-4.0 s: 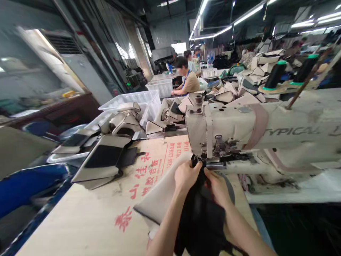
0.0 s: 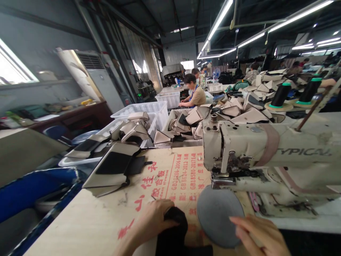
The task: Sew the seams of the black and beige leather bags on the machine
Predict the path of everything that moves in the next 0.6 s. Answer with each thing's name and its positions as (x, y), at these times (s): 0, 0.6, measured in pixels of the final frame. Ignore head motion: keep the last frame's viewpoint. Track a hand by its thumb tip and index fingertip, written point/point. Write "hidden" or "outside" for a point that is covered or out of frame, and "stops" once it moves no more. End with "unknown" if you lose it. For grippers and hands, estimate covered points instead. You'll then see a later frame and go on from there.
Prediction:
black and beige leather bag: (173, 238) (179, 249)
right hand: (232, 226)/(224, 210) (209, 185)/(211, 175)

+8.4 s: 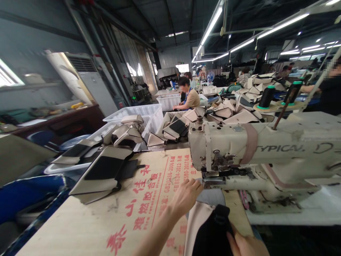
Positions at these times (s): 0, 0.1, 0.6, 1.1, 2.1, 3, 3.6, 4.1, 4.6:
black and beige leather bag: (208, 231) (209, 232) (211, 247) outside (205, 253) (205, 250) (201, 241) (189, 214) (183, 220)
left hand: (198, 191)/(201, 191) (195, 189)/(198, 189) (202, 242)/(199, 214) (197, 219)/(204, 212) (198, 215)/(208, 207) (196, 209)/(202, 204) (198, 182)/(195, 192) unknown
right hand: (230, 234)/(223, 223) (230, 235)/(223, 222) (231, 239)/(221, 220) (227, 226)/(214, 210) (212, 217)/(214, 224) (211, 209)/(205, 210) (208, 199)/(202, 198) (206, 184)/(199, 183) (206, 183)/(201, 184)

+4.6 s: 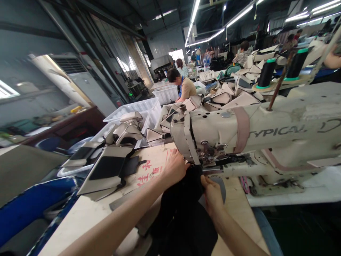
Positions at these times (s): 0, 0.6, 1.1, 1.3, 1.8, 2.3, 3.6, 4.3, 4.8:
black and beige leather bag: (178, 213) (174, 216) (172, 208) (170, 208) (171, 207) (170, 204) (175, 210) stops

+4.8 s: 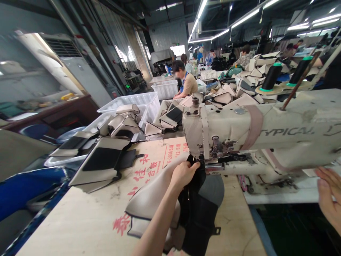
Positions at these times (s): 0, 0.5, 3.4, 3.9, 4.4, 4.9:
black and beige leather bag: (176, 206) (176, 206) (178, 201) (186, 198) (170, 229) (163, 236)
left hand: (198, 163)/(193, 173) (198, 164)/(193, 173) (198, 160)/(193, 169) (196, 168)/(198, 158) (168, 222)/(160, 219) (172, 222)/(164, 219)
right hand: (318, 187)/(320, 171) (319, 180)/(318, 166) unknown

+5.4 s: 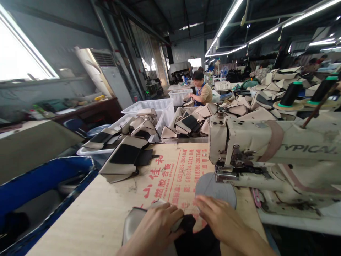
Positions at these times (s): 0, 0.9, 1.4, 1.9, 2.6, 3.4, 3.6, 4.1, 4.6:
black and beige leather bag: (173, 238) (155, 229) (146, 225) (179, 238) (221, 218) (214, 232) (208, 232) (207, 225) (201, 231)
right hand: (211, 209)/(202, 203) (231, 215)/(228, 201) (162, 253)/(155, 236) (203, 241)/(196, 218) (247, 218)/(230, 188) (235, 208)/(225, 189) (232, 205)/(222, 188) (228, 195)/(222, 186) (229, 205)/(219, 200)

